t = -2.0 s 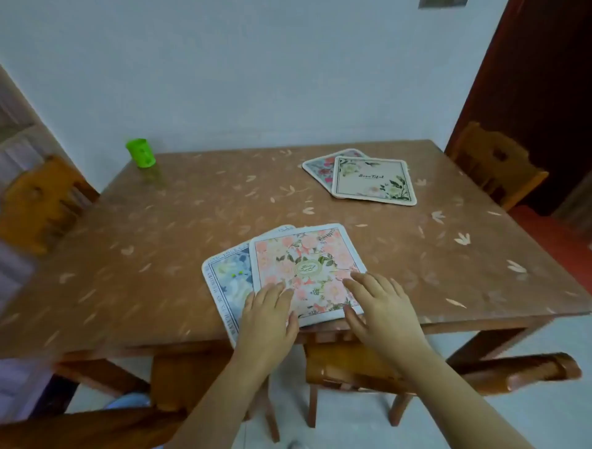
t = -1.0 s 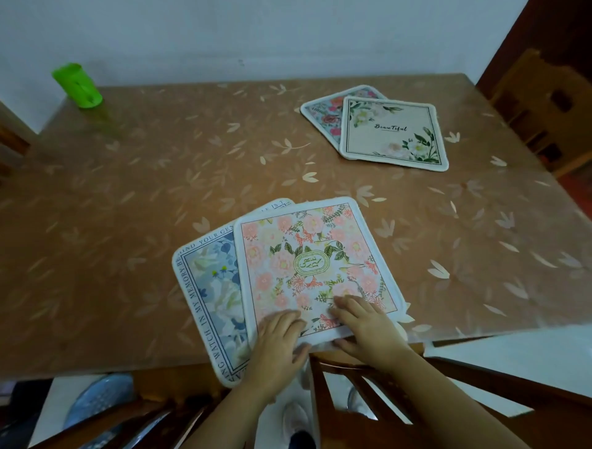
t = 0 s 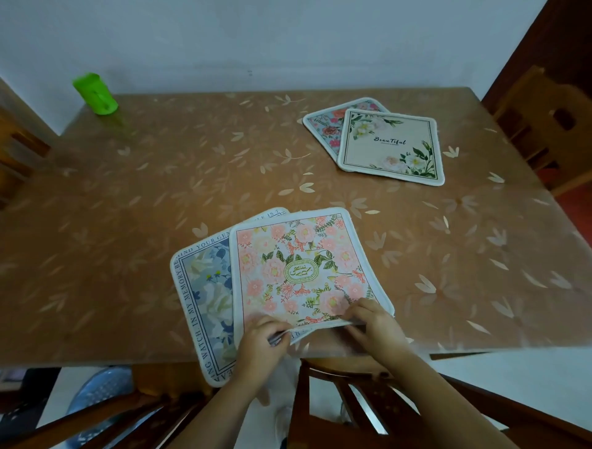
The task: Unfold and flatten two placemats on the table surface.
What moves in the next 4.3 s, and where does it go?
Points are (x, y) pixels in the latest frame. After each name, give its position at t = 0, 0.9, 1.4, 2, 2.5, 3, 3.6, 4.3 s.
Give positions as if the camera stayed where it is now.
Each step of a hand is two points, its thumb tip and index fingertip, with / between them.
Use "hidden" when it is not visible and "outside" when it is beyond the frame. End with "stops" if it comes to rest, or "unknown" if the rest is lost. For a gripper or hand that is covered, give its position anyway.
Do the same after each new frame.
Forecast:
pink floral placemat: (302, 271) (406, 251) (413, 252) (402, 253) (394, 252) (382, 251) (371, 251) (369, 251)
left hand: (286, 333)/(291, 323) (400, 302)/(403, 296) (403, 306)/(404, 298) (384, 293)/(391, 288) (403, 310)/(406, 301) (369, 308)/(377, 301) (371, 315)/(372, 309) (365, 313)/(369, 309)
right hand: (347, 325)/(346, 320) (459, 307)/(456, 301) (454, 305)/(453, 304) (447, 309)/(446, 306) (415, 306)/(418, 305) (422, 305)/(420, 302) (389, 305)/(390, 306) (424, 297)/(425, 296)

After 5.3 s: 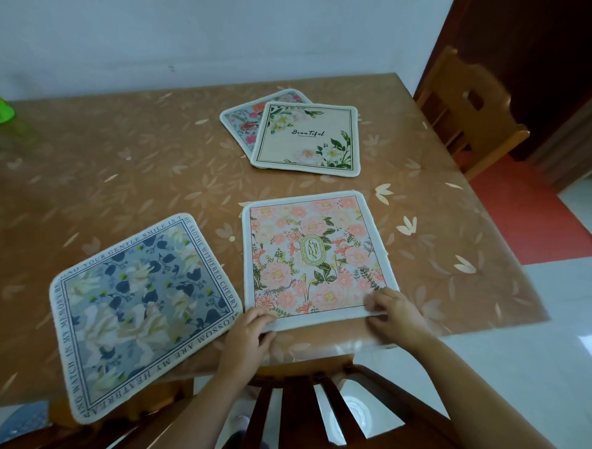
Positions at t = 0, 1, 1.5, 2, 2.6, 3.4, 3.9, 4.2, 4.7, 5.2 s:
blue floral placemat: (144, 305) (144, 305) (141, 300) (153, 300) (155, 297) (130, 284) (45, 281) (18, 286) (25, 290) (33, 296)
left hand: (273, 333)/(276, 319) (251, 324)/(249, 314) (131, 343)/(127, 331) (125, 382)/(126, 366) (121, 402)/(127, 376) (44, 360)/(47, 359) outside outside outside outside
right hand: (372, 318)/(371, 309) (334, 306)/(334, 297) (197, 328)/(198, 317) (147, 363)/(154, 345) (139, 381)/(152, 357) (121, 353)/(122, 347) (25, 348)/(28, 344) outside outside outside

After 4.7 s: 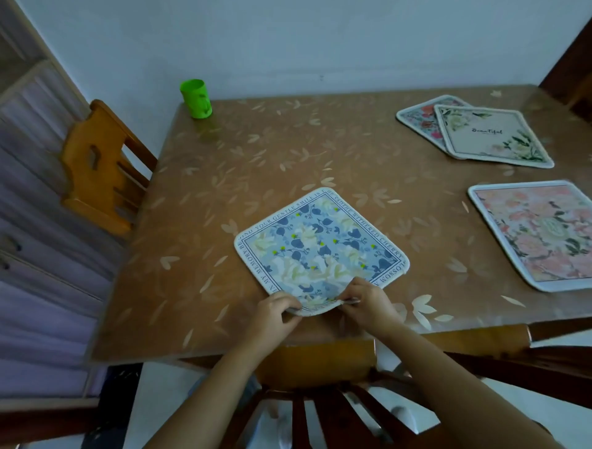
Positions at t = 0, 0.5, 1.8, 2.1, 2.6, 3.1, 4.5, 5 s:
blue floral placemat: (321, 248) (338, 252) (303, 250) stops
left hand: (298, 315)/(299, 307) (347, 313)/(345, 310) (325, 304)/(322, 303) (293, 321)/(291, 309) (286, 318)/(282, 315) (288, 318)/(283, 317) (294, 220)/(289, 201) (282, 251)/(271, 229)
right hand: (341, 304)/(339, 300) (362, 318)/(362, 312) (361, 299)/(358, 298) (355, 307)/(355, 301) (356, 308)/(353, 304) (359, 308)/(355, 305) (301, 225)/(305, 204) (328, 249)/(336, 225)

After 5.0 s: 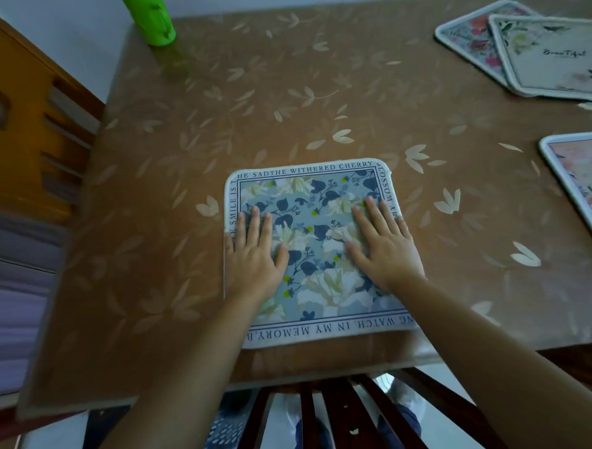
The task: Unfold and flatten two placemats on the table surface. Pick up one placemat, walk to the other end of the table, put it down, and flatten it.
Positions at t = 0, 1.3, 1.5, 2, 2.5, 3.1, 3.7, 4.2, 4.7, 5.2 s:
left hand: (283, 242)/(266, 210) (421, 337)/(401, 300) (556, 357)/(525, 309) outside outside outside outside outside outside outside
right hand: (347, 238)/(358, 202) (456, 330)/(455, 291) (564, 344)/(564, 301) outside outside outside outside outside outside outside

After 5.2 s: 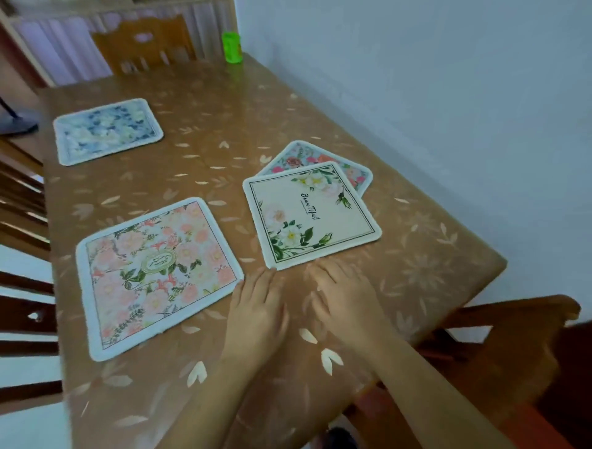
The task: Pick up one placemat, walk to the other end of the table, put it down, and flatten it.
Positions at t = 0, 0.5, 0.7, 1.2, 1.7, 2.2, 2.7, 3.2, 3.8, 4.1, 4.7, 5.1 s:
cream floral placemat with 'Beautiful' lettering: (309, 209) (309, 209) (309, 209) (311, 208) (312, 207) (317, 234) (331, 259) (322, 298) (263, 359) outside hidden outside
left hand: (276, 310)/(277, 283) (318, 280)/(312, 257) (317, 272)/(313, 253) (317, 265)/(312, 247) (313, 254)/(314, 249) (331, 286)/(332, 280) (348, 313)/(347, 309) (323, 358)/(324, 355) (236, 419)/(238, 406) outside unknown
right hand: (317, 294)/(313, 268) (345, 255)/(336, 240) (344, 257)/(337, 242) (341, 251)/(338, 244) (342, 248)/(338, 244) (361, 273)/(357, 269) (377, 297)/(374, 295) (357, 337)/(352, 334) (281, 353)/(271, 353) outside unknown

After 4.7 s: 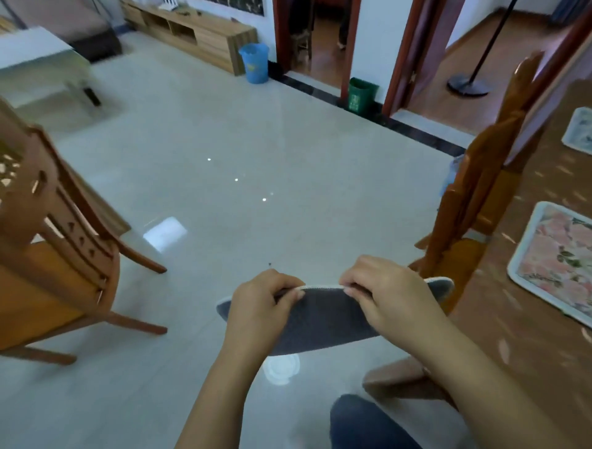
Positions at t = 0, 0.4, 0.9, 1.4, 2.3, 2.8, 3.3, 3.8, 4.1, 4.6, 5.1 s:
cream floral placemat with 'Beautiful' lettering: (326, 317) (314, 202) (364, 105) (388, 59) (499, 6) outside outside outside outside outside outside
left hand: (296, 290)/(304, 291) (297, 187)/(302, 188) (350, 96)/(353, 98) (382, 50)/(384, 51) outside outside outside outside outside outside outside
right hand: (347, 283)/(341, 285) (329, 180)/(326, 184) (382, 104)/(378, 104) (403, 53)/(403, 53) (512, 2)/(511, 1) outside outside outside outside outside outside

